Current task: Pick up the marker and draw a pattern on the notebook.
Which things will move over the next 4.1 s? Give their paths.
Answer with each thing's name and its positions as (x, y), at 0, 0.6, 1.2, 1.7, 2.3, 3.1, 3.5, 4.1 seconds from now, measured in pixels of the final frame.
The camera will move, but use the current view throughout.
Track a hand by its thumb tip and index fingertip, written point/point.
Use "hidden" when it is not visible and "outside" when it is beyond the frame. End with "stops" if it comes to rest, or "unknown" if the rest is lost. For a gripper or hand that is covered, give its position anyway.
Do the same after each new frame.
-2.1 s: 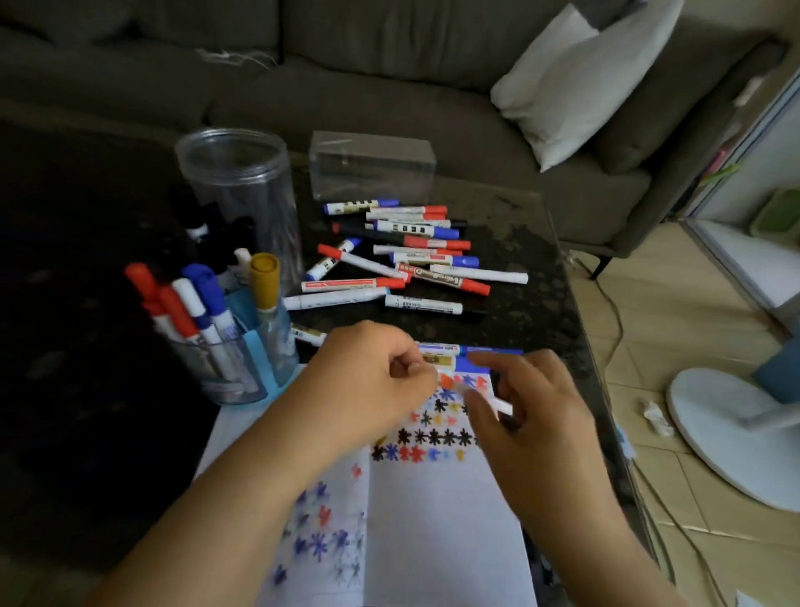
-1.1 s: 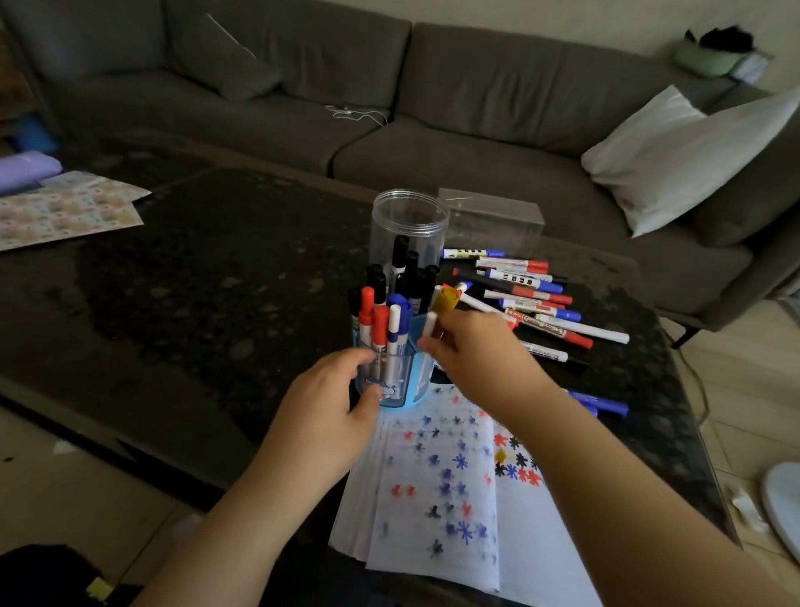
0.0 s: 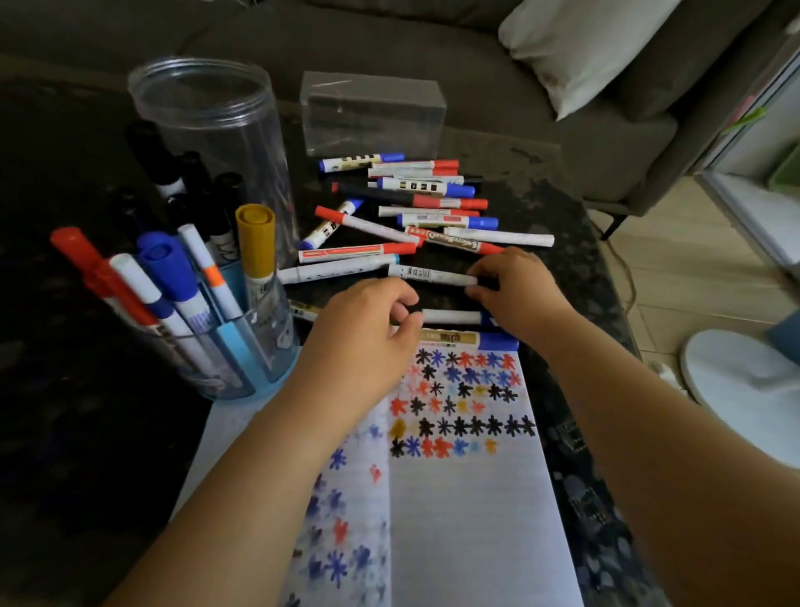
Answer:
white marker with black cap: (440, 277) (548, 483) (495, 410) (551, 465) (628, 464) (621, 468) (612, 465) (653, 439)
left hand: (420, 308)/(421, 291) (513, 347)/(543, 365) (497, 351)/(517, 371) (487, 346)/(481, 342) (493, 420)/(493, 404) (491, 429)/(494, 403) (491, 427)/(495, 403) (479, 385)/(491, 368)
right hand: (467, 280)/(468, 266) (529, 404)/(498, 426) (474, 413)/(478, 454) (534, 408)/(518, 380) (545, 407)/(536, 448) (537, 432)/(575, 468) (526, 424)/(560, 459) (586, 391)/(583, 416)

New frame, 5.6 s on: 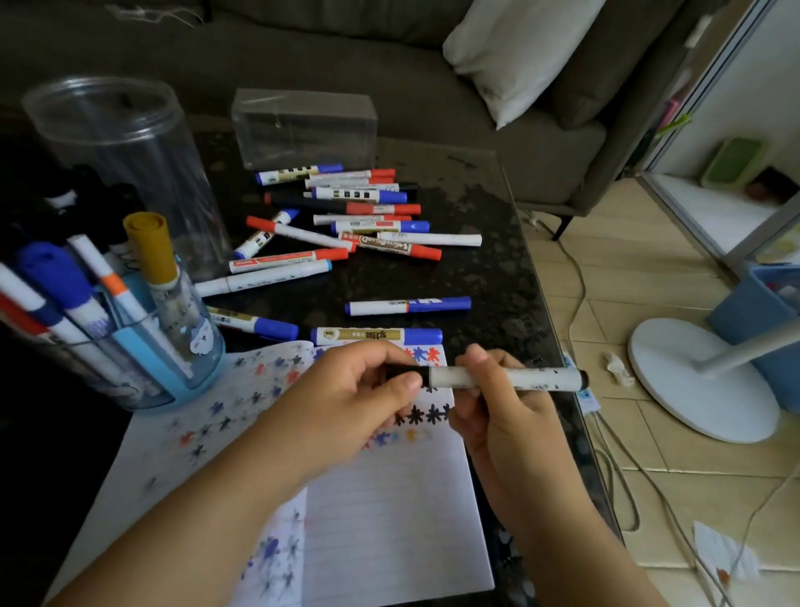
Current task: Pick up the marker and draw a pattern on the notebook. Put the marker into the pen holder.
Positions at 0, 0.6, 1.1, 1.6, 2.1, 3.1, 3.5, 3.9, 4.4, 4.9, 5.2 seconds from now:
blue marker with gold label: (376, 335) (376, 335) (376, 335) (376, 335) (376, 335) (444, 355) (398, 429) (387, 376) (412, 423) (397, 382) (398, 416)
left hand: (419, 375)/(433, 376) outside unknown

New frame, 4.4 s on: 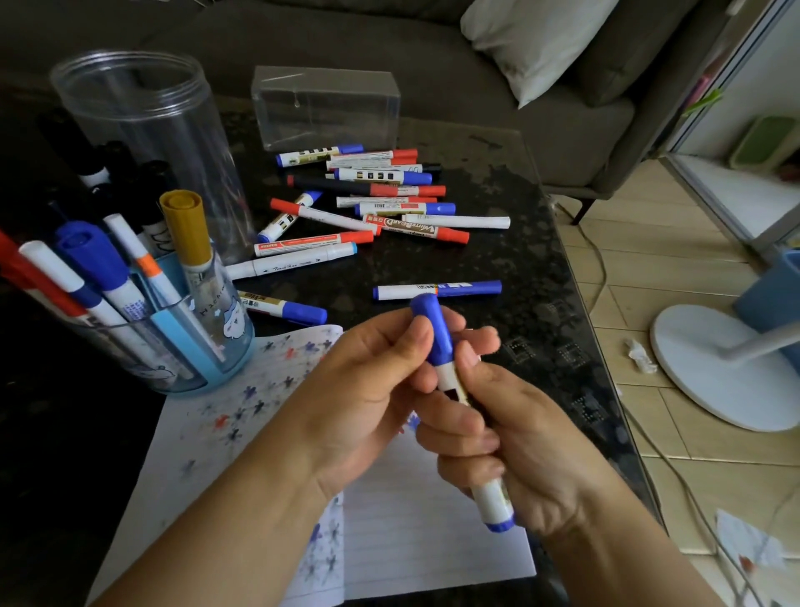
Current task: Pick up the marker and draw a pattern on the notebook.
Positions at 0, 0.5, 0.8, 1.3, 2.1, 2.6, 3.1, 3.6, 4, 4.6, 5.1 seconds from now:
blue marker with gold label: (460, 411) (436, 369) (441, 404) (468, 421) (576, 425) (557, 423) (563, 425) (558, 423) (561, 421) (580, 359) (554, 361)
left hand: (452, 322)/(475, 333) (429, 330)/(443, 338) (439, 328)/(458, 349) (404, 303)/(416, 310) (441, 399)/(437, 382) (442, 412)/(444, 391) (440, 413)/(442, 389) (439, 413)/(441, 388) (440, 412)/(440, 392) (425, 362)/(440, 331) (481, 379)/(489, 388)
right hand: (440, 334)/(413, 382) (423, 348)/(418, 391) (428, 348)/(414, 404) (442, 373)/(435, 409) (532, 384)/(502, 404) (487, 400)/(512, 424) (492, 401)/(522, 428) (486, 403)/(518, 431) (495, 399)/(525, 426) (538, 338)/(551, 360) (523, 334)/(552, 369)

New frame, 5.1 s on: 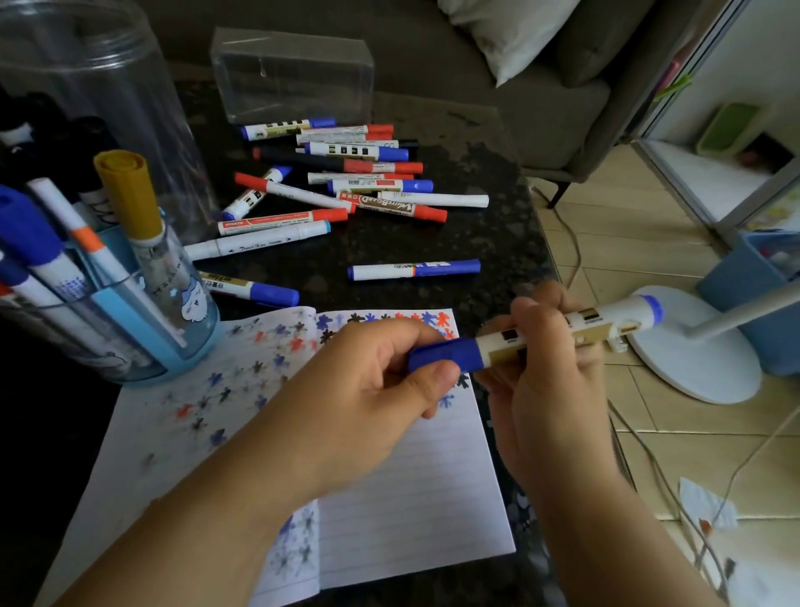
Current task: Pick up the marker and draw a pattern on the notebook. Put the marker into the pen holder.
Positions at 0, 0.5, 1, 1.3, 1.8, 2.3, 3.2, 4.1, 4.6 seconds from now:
blue marker with gold label: (535, 337) (400, 315) (296, 259) (106, 163) (83, 285) (144, 264) stops
blue marker with gold label: (244, 289) (244, 289) (244, 289) (244, 289) (244, 289) (244, 289) (389, 342) (446, 396) (415, 356)
clear blue pen holder: (120, 315) (120, 315) (120, 315) (144, 312) (140, 319) (127, 311) stops
left hand: (461, 356)/(469, 366) (373, 322)/(365, 339) (176, 312)/(176, 284) (69, 368)/(53, 289) (43, 346)/(32, 265) (203, 329)/(207, 305) (312, 266)/(337, 273) (413, 301)/(442, 309) (405, 316)/(433, 342)
right hand: (503, 309)/(533, 344) (486, 287)/(469, 287) (263, 273)/(272, 267) (73, 148)/(79, 163) (8, 183)/outside (269, 276)/(271, 246) (381, 283)/(366, 287) (425, 332)/(404, 389) (398, 355)/(395, 371)

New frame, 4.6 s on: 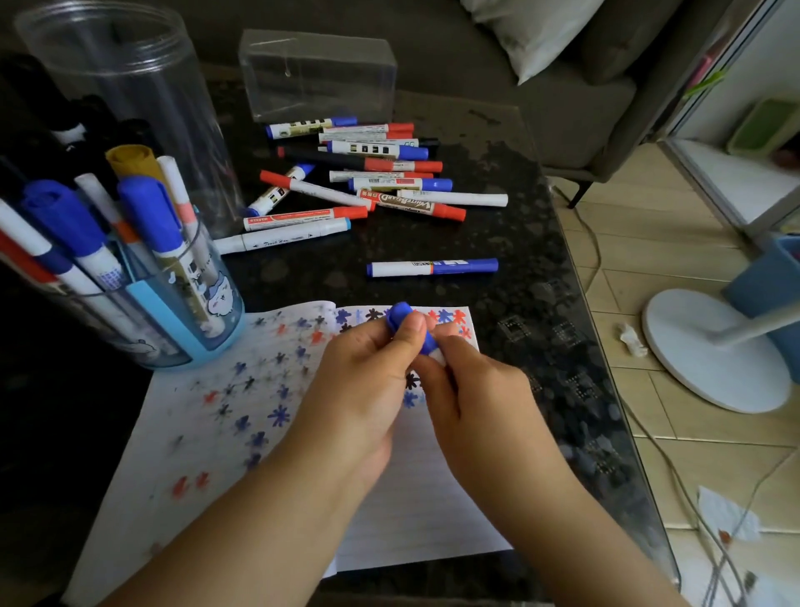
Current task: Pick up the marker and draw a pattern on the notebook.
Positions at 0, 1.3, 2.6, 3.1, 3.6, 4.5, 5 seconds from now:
blue marker with gold label: (431, 352) (546, 402) (571, 399) (573, 399) (600, 374) (459, 351) (264, 333)
left hand: (422, 312)/(450, 339) (430, 333)/(428, 328) (451, 397)/(451, 380) (452, 395)/(452, 380) (436, 331)/(435, 317) (378, 370)/(390, 413) (238, 322)/(204, 364)
right hand: (415, 350)/(412, 366) (541, 360)/(504, 342) (498, 372)/(524, 398) (495, 376)/(525, 402) (517, 338)/(535, 356) (428, 322)/(466, 363) (310, 334)/(264, 282)

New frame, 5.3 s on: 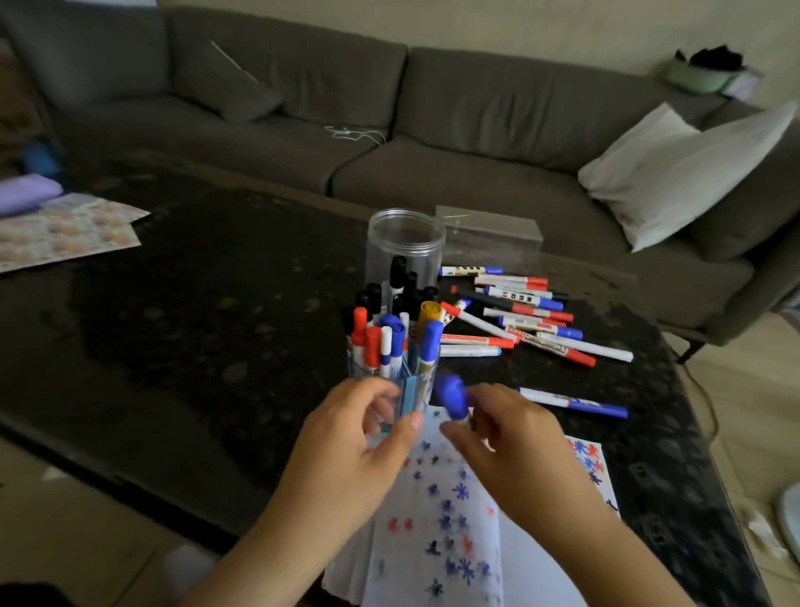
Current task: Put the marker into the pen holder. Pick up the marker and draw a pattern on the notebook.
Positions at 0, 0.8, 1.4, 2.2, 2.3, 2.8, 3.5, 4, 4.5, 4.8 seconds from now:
blue marker with gold label: (458, 407) (468, 352) (446, 327) (418, 368) (418, 363) (426, 359) stops
slim blue and white marker: (571, 403) (571, 403) (571, 403) (571, 403) (571, 403) (571, 403) (607, 429) (628, 527) (620, 543) (645, 532)
left hand: (419, 416)/(410, 399) (346, 404)/(354, 352) (370, 407)/(383, 364) (376, 403)/(386, 363) (374, 406)/(382, 376) (501, 410)/(510, 405) (551, 409)/(555, 403) (602, 425)/(637, 445) (589, 412)/(587, 416) (577, 432)/(573, 430)
right hand: (440, 428)/(456, 424) (461, 333)/(471, 344) (432, 317)/(446, 322) (419, 342)/(413, 321) (428, 346)/(417, 312) (561, 401)/(561, 372) (605, 433)/(617, 421) (610, 433)/(595, 463) (580, 469)/(569, 503) (627, 484)/(619, 451)

